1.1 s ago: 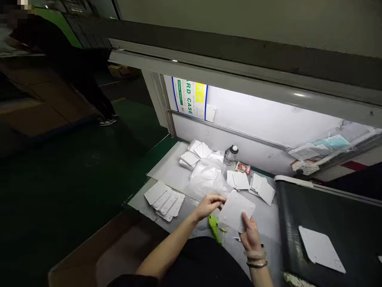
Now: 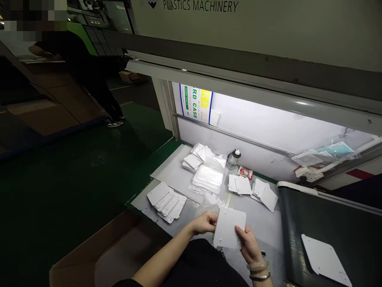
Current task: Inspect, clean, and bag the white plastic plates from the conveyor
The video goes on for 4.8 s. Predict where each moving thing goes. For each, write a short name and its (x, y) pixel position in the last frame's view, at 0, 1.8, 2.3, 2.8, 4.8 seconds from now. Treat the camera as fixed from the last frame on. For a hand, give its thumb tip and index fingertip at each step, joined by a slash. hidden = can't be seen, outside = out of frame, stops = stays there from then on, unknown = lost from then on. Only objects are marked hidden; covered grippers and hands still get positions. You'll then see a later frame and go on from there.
white plastic plate: (229, 228) hidden hidden (211, 234) (213, 233)
clear plastic bag: (209, 209) (207, 208) (226, 221) (216, 236) (214, 233)
left hand: (222, 233)/(216, 232) (225, 236)/(240, 212) (243, 278)/(265, 259) (210, 220)/(209, 229) (207, 244)/(207, 226)

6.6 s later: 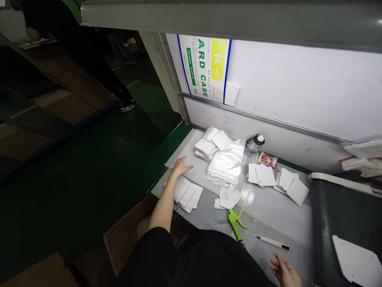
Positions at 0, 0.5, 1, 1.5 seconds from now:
green air blow gun: (235, 222) (232, 222) (243, 246) (259, 278)
white plastic plate: hidden (177, 183) (185, 255) (211, 255)
left hand: (193, 165)/(186, 157) (182, 185)/(173, 170) (188, 246)/(191, 231) (220, 264)/(227, 245)
right hand: (276, 253)/(274, 255) (233, 230)/(232, 215) unknown

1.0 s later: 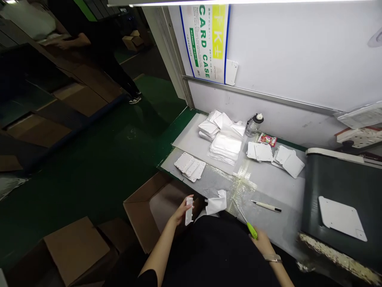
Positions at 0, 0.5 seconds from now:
green air blow gun: (238, 200) (248, 218)
white plastic plate: (189, 210) (211, 213)
left hand: (192, 203)/(195, 195) (219, 219)/(226, 207)

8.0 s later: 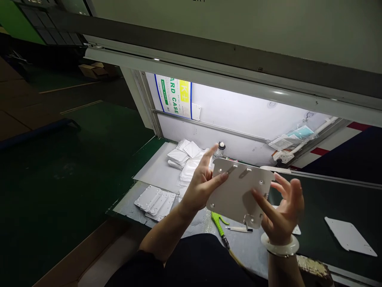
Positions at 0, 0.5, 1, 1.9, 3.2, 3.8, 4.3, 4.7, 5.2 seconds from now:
green air blow gun: (218, 223) (218, 223) (218, 223) (217, 216) (220, 278) (228, 230) hidden hidden hidden
white plastic plate: (240, 192) (264, 186) (256, 189) (192, 209) (181, 273) (184, 237) (226, 213) (237, 210) (235, 207)
left hand: (225, 171)/(223, 155) (228, 192)/(221, 208) (223, 193)/(218, 203) (188, 198)/(186, 199) (186, 254)/(181, 258) (180, 228)/(178, 229) (216, 204)/(212, 198) (227, 201)/(224, 197) (224, 199)/(220, 198)
right hand: (259, 197)/(257, 196) (274, 194)/(271, 199) (268, 197)/(269, 210) (221, 232)/(220, 222) outside (227, 236)/(231, 236) unknown

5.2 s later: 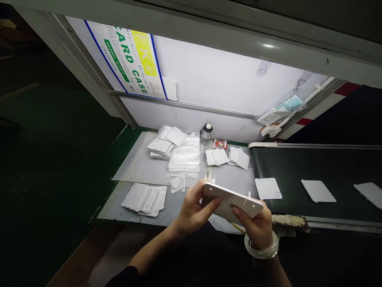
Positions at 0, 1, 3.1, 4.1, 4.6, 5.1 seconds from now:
white plastic plate: (232, 203) (218, 209) (216, 208) (216, 205) stops
clear plastic bag: hidden hidden (186, 156) (185, 154) (185, 157) (184, 170)
white plastic plate: (268, 188) (268, 188) (268, 188) (272, 183) (319, 188) (309, 178)
left hand: (219, 198)/(214, 197) (216, 214)/(220, 192) (191, 161)/(190, 157) (184, 153)/(183, 157) (185, 161)/(187, 163) (190, 193)/(195, 196)
right hand: (234, 209)/(233, 212) (224, 218)/(214, 205) (216, 204)/(215, 206) (278, 181)/(282, 183) (302, 191)/(303, 184) (304, 179)/(298, 174)

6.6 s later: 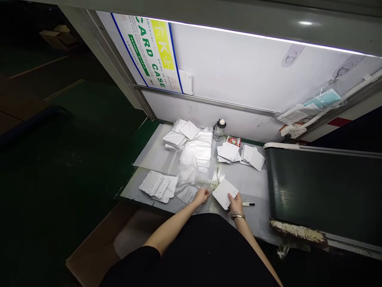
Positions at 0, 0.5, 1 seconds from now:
white plastic plate: (225, 194) (217, 195) (211, 192)
left hand: (211, 192)/(210, 192) (207, 191)/(207, 191) (196, 186)/(195, 185)
right hand: (228, 193)/(229, 190) (222, 192)/(221, 190) (212, 198)/(213, 195)

